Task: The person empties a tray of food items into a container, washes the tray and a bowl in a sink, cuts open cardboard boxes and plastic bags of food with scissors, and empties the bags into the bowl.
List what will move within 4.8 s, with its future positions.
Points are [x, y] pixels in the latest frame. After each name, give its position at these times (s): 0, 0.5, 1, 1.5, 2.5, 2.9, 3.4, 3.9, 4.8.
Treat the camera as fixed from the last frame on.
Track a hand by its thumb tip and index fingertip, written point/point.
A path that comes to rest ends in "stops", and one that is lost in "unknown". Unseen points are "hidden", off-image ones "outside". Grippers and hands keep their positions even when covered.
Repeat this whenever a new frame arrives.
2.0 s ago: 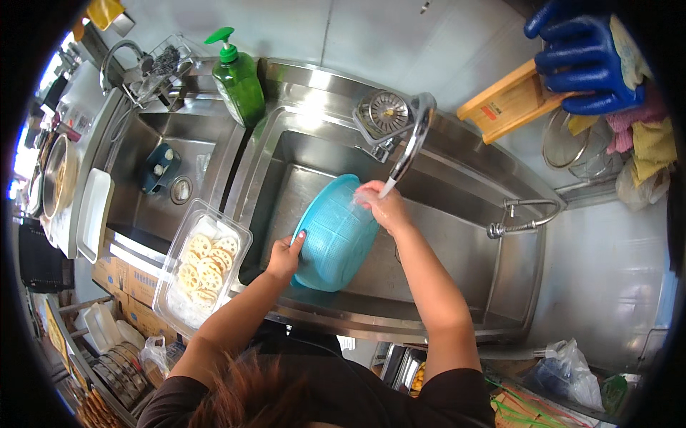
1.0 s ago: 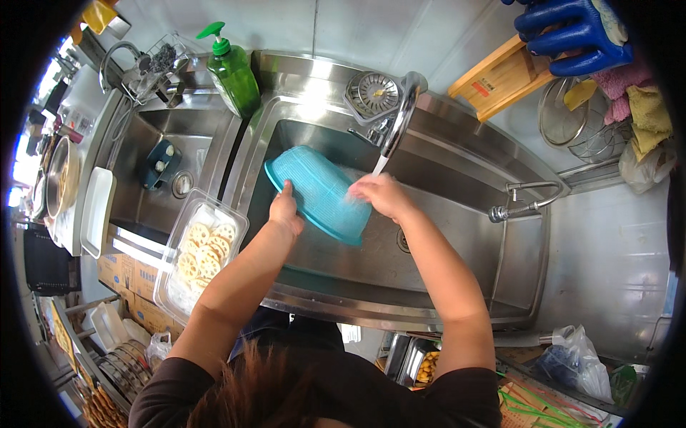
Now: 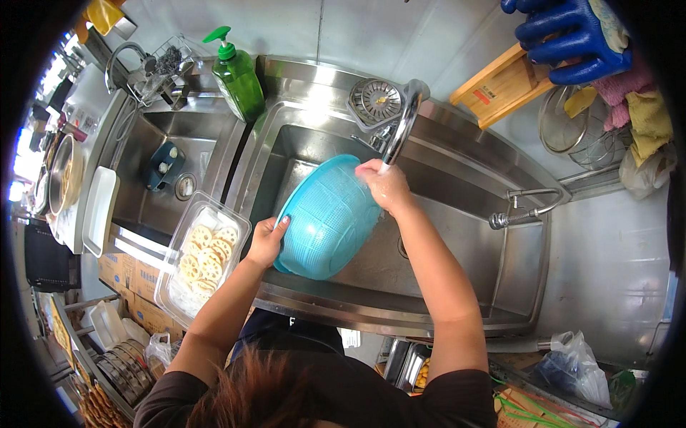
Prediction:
blue plastic colander bowl: [327, 218] [303, 210] [304, 194] [345, 218] [314, 214] [357, 236] [390, 235] [394, 226] [368, 255]
left hand: [287, 218]/[293, 230] [242, 206]/[260, 207] [253, 196]/[268, 196] [325, 200]/[332, 210] [292, 238]/[292, 232] [326, 289]/[326, 286] [371, 188]/[377, 188] [375, 190]/[374, 193] [340, 167]/[336, 157]
right hand: [360, 171]/[360, 171] [363, 181]/[365, 185] [359, 180]/[355, 187] [354, 178]/[350, 185] [374, 200]/[367, 207] [407, 264]/[393, 260] [397, 298]/[404, 283] [394, 298]/[403, 280] [388, 324]/[389, 308]

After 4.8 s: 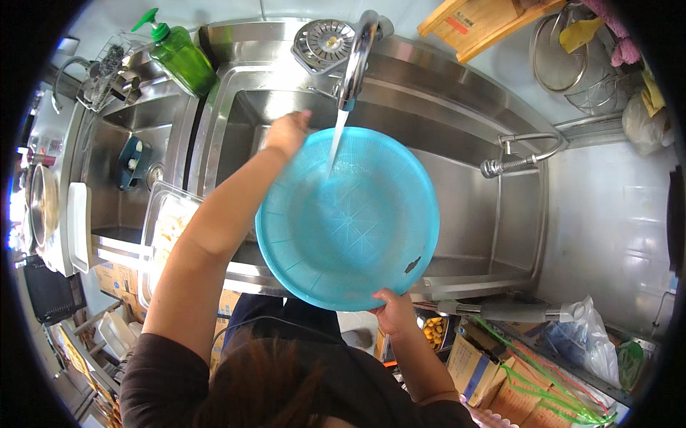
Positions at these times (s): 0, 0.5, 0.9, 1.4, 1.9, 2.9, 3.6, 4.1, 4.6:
blue plastic colander bowl: [347, 218] [361, 201] [356, 187] [379, 187] [332, 192] [289, 186] [406, 199] [447, 225] [451, 226]
left hand: [306, 125]/[301, 115] [354, 119]/[353, 138] [361, 233]/[381, 205] [343, 148]/[346, 158] [291, 161]/[305, 162] [245, 204]/[254, 196] [376, 212]/[375, 195] [396, 237]/[413, 231] [429, 304]/[457, 257]
right hand: [376, 293]/[377, 274] [375, 277]/[379, 261] [368, 268]/[374, 253] [378, 268]/[393, 254] [372, 243]/[392, 209] [397, 175]/[406, 164] [371, 323]/[390, 312] [372, 345]/[388, 337] [426, 371]/[450, 341]

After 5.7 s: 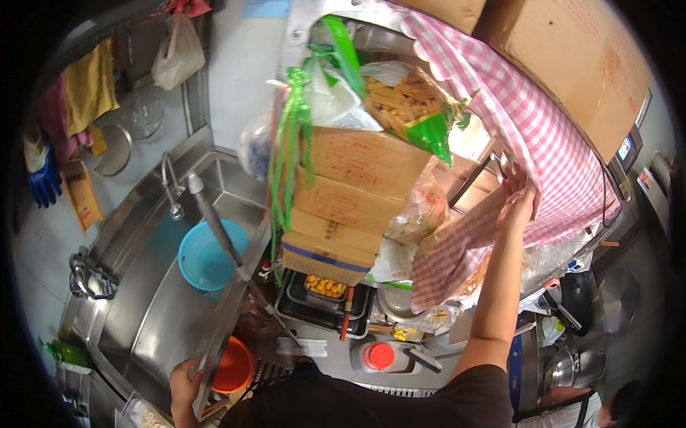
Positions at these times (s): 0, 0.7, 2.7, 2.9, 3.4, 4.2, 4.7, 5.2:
large pink checkered cloth: [541, 144] [511, 130] [511, 149] [470, 165] [481, 135] [484, 119] [503, 131] [537, 137]
green-topped bag of brown strips: [405, 107] [405, 107] [405, 107] [405, 107] [405, 107] [373, 79] [418, 108] [458, 140]
left hand: [201, 374]/[194, 363] [228, 355]/[219, 343] [225, 367]/[220, 352] [228, 363]/[223, 350] [231, 360]/[227, 347] [230, 363]/[223, 351] [242, 357]/[238, 345] [242, 353]/[239, 340]
right hand: [530, 177]/[522, 166] [477, 108]/[508, 101] [384, 128]/[401, 89] [367, 223]/[372, 190] [444, 206]/[460, 193] [369, 81]/[386, 56] [355, 71]/[368, 61] [469, 107]/[480, 98]

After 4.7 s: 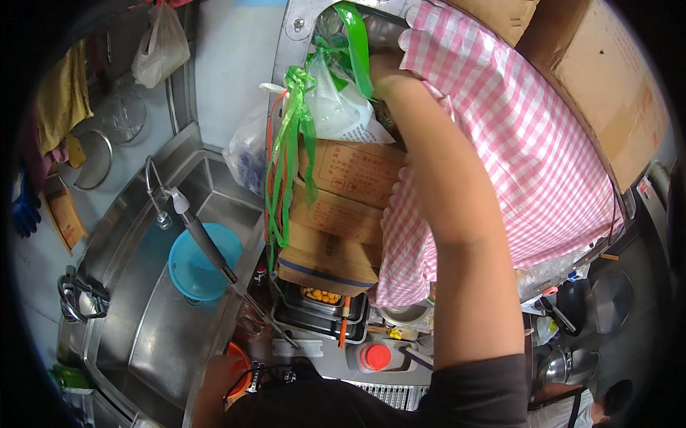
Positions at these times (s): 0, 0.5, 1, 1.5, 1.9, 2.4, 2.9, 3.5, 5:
large pink checkered cloth: [525, 150] [561, 163] [562, 160] [546, 148] [541, 134] [528, 121] [521, 125] [560, 136] [513, 132]
green-topped bag of brown strips: [437, 120] [478, 159] [480, 187] [453, 191] [454, 196] stops
green-topped bag of brown strips: hidden [411, 89] [411, 89] [411, 89] [411, 89] [407, 81] [399, 79] [467, 124] hidden
left hand: [244, 373]/[238, 360] [244, 370]/[240, 356] [230, 380]/[225, 367] [246, 387]/[239, 374] [253, 378]/[246, 366] [257, 398]/[248, 388] [261, 398]/[252, 387] [263, 384]/[258, 370] [275, 388]/[267, 378]
right hand: [364, 69]/[378, 58] [489, 118]/[500, 108] [506, 160]/[514, 155] [467, 185]/[468, 178] [475, 184]/[477, 179] [459, 124]/[461, 117] [465, 137]/[467, 129] [550, 185]/[556, 177] [455, 164]/[463, 157]

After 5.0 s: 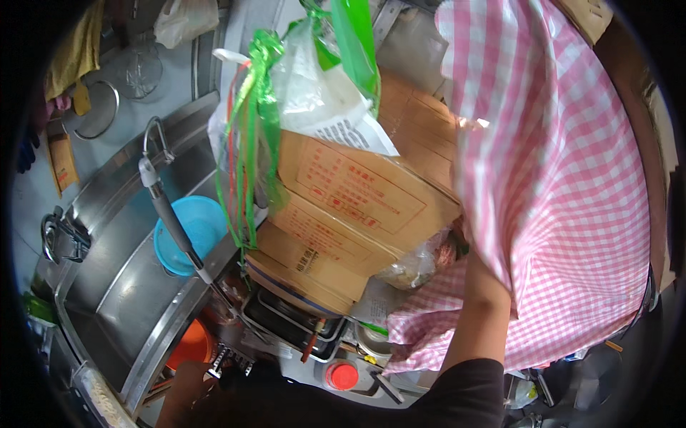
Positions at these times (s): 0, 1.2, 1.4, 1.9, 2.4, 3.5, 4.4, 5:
large pink checkered cloth: [552, 177] [606, 254] [610, 228] [538, 245] [538, 245] [577, 314] [587, 233] [489, 244]
pink checkered cloth with stained backing: [427, 326] [427, 326] [427, 326] [427, 326] [356, 323] [448, 406] [444, 355] hidden
clear and green bag of white food: [327, 94] [433, 132] [481, 221] [313, 274] [309, 269] [444, 308] [389, 313] hidden
left hand: [216, 384]/[212, 372] [193, 376]/[189, 367] [187, 375]/[183, 366] [210, 366]/[209, 354] [282, 326]/[279, 287] [473, 285]/[464, 284] [348, 344]/[358, 336] [140, 296]/[130, 261]
right hand: [478, 198]/[489, 191] [481, 91]/[484, 74] [545, 188]/[535, 171] [318, 255]/[338, 227] [337, 281]/[376, 256] [515, 387]/[545, 364] [485, 324]/[505, 285] [280, 337]/[263, 308]

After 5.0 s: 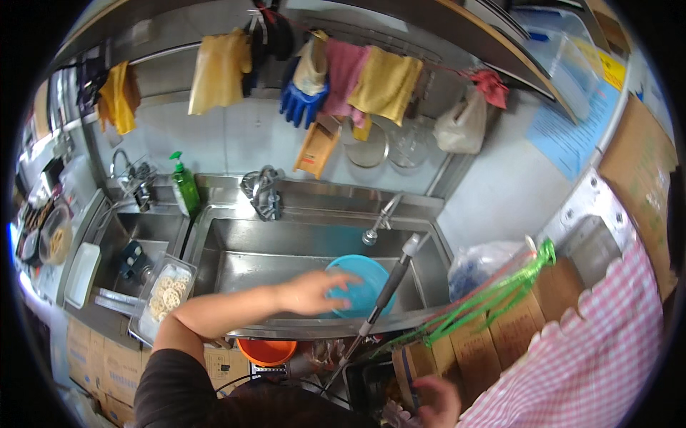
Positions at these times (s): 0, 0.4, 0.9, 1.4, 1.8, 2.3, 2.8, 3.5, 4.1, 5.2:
black-handled scissors: hidden [311, 43] [311, 43] [313, 37] [255, 161] [413, 391] [420, 396] [253, 276] [426, 342] outside
left hand: [346, 307]/[359, 282] [289, 98]/[286, 87] [314, 60]/[312, 68] [311, 61]/[310, 57] [250, 176]/[261, 186] [409, 350]/[420, 359] [439, 359]/[437, 364] [183, 287]/[192, 279] [292, 291]/[302, 283] [547, 306]/[546, 307]
right hand: [415, 401]/[425, 378] [378, 362]/[377, 351] [355, 336]/[358, 329] [349, 345]/[352, 339] [344, 347]/[351, 333] [406, 426]/[377, 392] [440, 411]/[414, 413] [283, 313]/[277, 311] [421, 379]/[407, 352] outside

